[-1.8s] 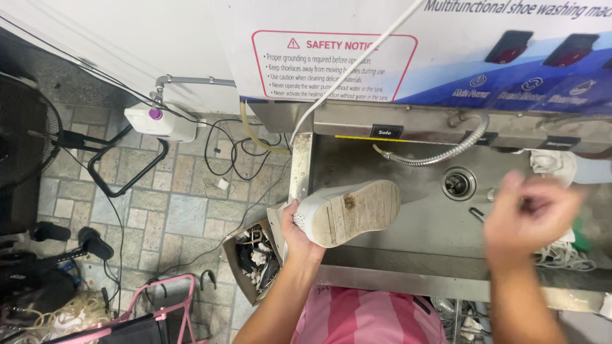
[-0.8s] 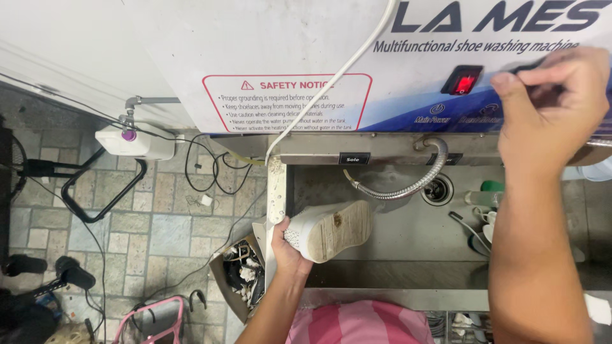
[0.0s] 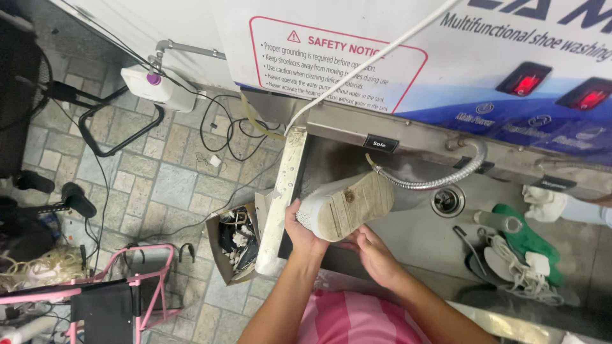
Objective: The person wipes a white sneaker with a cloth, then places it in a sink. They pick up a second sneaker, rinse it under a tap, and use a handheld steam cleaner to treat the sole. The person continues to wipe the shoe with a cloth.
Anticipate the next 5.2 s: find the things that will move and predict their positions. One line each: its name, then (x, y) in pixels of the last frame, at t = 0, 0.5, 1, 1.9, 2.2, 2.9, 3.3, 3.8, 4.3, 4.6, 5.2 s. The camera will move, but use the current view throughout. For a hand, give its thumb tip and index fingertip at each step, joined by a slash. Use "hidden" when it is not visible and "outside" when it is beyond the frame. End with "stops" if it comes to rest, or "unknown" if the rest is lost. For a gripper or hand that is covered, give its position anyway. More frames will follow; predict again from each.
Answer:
white sneaker: (346, 205) (363, 199) (344, 182) (348, 178) (350, 170) (350, 172) (347, 172) (346, 170) (346, 170) (351, 173) (346, 193)
left hand: (295, 200)/(319, 190) (328, 228)/(330, 224) (334, 119)/(355, 118) unknown
right hand: (361, 233)/(345, 225) (365, 217)/(359, 197) (368, 194)/(357, 184) (356, 210)/(359, 189) (362, 182)/(367, 167) (369, 179)/(367, 168) (373, 170)/(367, 163) (363, 163)/(363, 158) (364, 161)/(365, 156) (366, 173)/(369, 164) (372, 232)/(369, 200)

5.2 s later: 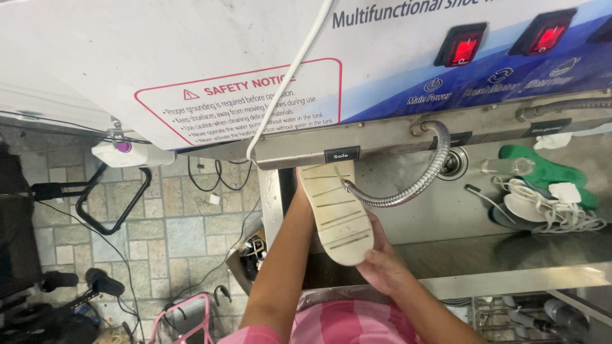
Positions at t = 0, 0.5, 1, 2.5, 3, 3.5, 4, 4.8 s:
white sneaker: (336, 207) (335, 190) (353, 220) (331, 181) (335, 180) (366, 229) (320, 265) (297, 284)
left hand: (306, 144)/(328, 137) (305, 118)/(328, 112) (312, 169)/(334, 161) (297, 119)/(319, 110) (298, 119)/(322, 111) (296, 195)/(322, 181) (287, 290)/(277, 275) (275, 323)/(258, 314)
right hand: (370, 248)/(360, 209) (353, 208)/(355, 186) (389, 263)/(377, 232) (345, 172)/(347, 157) (349, 198)/(352, 174) (425, 257)/(404, 231) (473, 158)/(486, 153) (486, 36)/(500, 29)

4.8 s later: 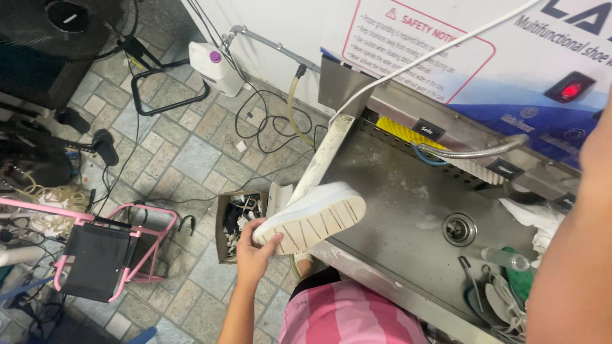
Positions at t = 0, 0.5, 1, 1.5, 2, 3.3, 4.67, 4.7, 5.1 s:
white sneaker: (311, 218) (314, 222) (177, 233) (201, 231) (320, 201) stops
blue spray gun with white tank: hidden outside outside (274, 264) (430, 266) (419, 266) (411, 262) (410, 262) (406, 261)
left hand: (277, 234)/(266, 220) (302, 252)/(289, 204) (206, 264)/(148, 255) (212, 271)/(158, 244) (308, 239)/(292, 194) (311, 239)/(297, 193) stops
right hand: (580, 98)/(591, 99) outside outside (279, 298)/(278, 289) (436, 305)/(438, 299) (425, 297)/(426, 286) (416, 293)/(417, 282) stops

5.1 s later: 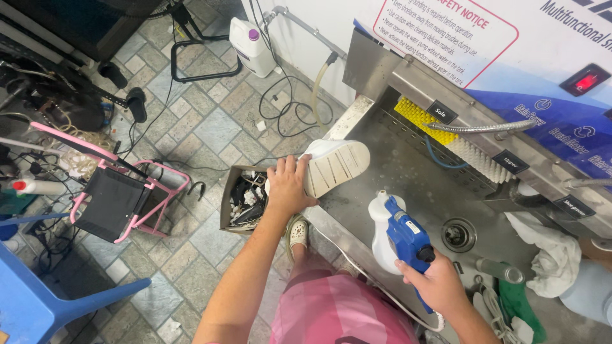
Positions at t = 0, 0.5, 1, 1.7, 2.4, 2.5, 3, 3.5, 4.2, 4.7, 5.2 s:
blue spray gun with white tank: (400, 235) (397, 233) (394, 225) (393, 223) (393, 229) (392, 230) (391, 225) stops
right hand: (399, 263)/(404, 257) (396, 260)/(401, 254) (392, 253)/(397, 247) (391, 252)/(397, 247) (392, 257)/(398, 250) (391, 257)/(397, 250) (391, 252)/(396, 247) (386, 254)/(391, 245) stops

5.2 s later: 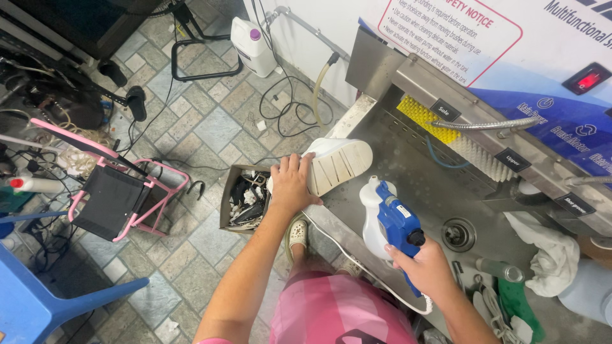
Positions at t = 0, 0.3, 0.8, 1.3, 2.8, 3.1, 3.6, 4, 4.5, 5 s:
blue spray gun with white tank: (391, 222) (392, 231) (394, 232) (393, 234) (392, 233) (390, 228) (386, 223) (389, 224) (385, 234) (379, 238)
left hand: (320, 205)/(311, 153) (320, 206)/(303, 153) (317, 203)/(304, 156) (318, 201)/(306, 158) (316, 200)/(308, 156) (315, 200)/(307, 157) (315, 198)/(307, 156) stops
right hand: (389, 248)/(393, 242) (392, 260)/(396, 252) (395, 258)/(397, 247) (393, 264)/(398, 256) (393, 260)/(398, 253) (390, 256)/(395, 249) (385, 251)/(389, 244) (387, 252)/(393, 243) (385, 261)/(391, 253) (379, 265)/(385, 255)

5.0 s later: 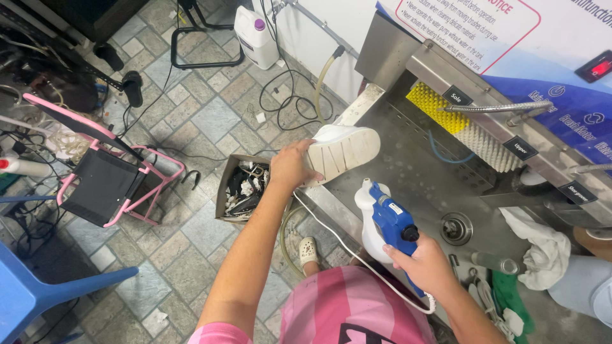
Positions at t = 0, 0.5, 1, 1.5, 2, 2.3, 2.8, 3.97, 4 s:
blue spray gun with white tank: (386, 223) (385, 219) (384, 208) (377, 223) (374, 215) (375, 221) (371, 226) (368, 222) (366, 224)
left hand: (319, 180)/(313, 142) (318, 181)/(312, 142) (318, 182)/(312, 143) (317, 180)/(303, 146) (314, 179)/(304, 147) (310, 174)/(306, 144) (303, 166)/(301, 142) stops
right hand: (386, 248)/(391, 240) (385, 245)/(390, 240) (382, 234)/(387, 227) (379, 249)/(384, 240) (373, 242)/(378, 238) (376, 249)/(381, 243) (371, 253)/(375, 246) (365, 254)/(368, 249) (365, 255)/(368, 250)

